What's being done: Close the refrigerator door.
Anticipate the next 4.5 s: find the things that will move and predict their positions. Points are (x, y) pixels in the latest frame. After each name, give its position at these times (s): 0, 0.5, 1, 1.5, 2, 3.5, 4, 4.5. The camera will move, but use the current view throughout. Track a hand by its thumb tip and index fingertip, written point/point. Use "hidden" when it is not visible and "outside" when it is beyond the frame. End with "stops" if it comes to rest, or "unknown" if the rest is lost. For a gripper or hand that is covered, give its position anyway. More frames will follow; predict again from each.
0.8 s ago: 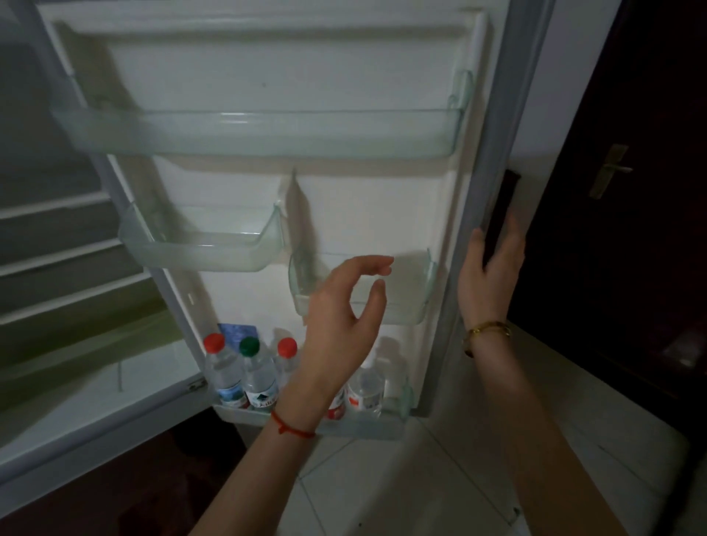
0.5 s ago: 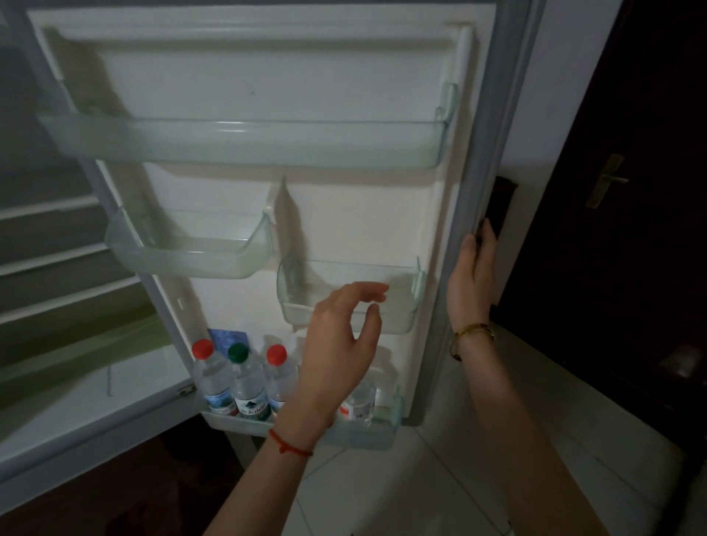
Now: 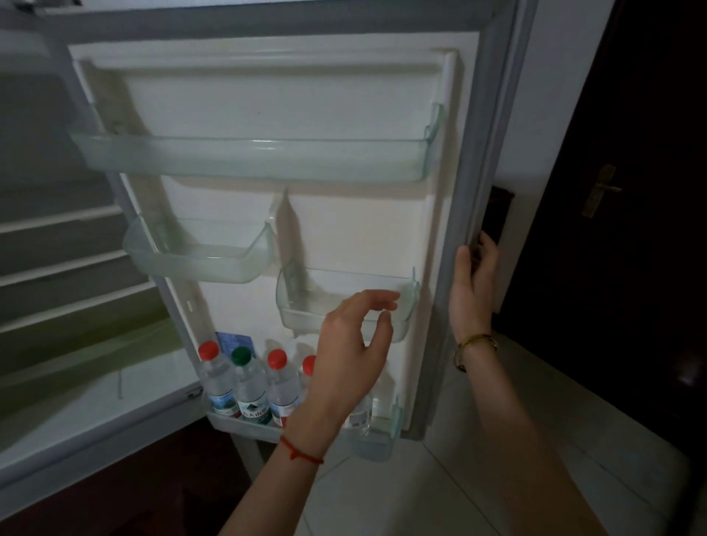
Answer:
dark red refrigerator door with white inner shelves: (300, 230) (279, 266) (203, 403) outside outside outside outside outside
left hand: (382, 311)/(395, 295) (375, 399)/(386, 357) outside/(336, 522) outside unknown
right hand: (464, 246)/(483, 231) (452, 310)/(489, 283) (420, 496)/(433, 436) outside outside outside outside outside

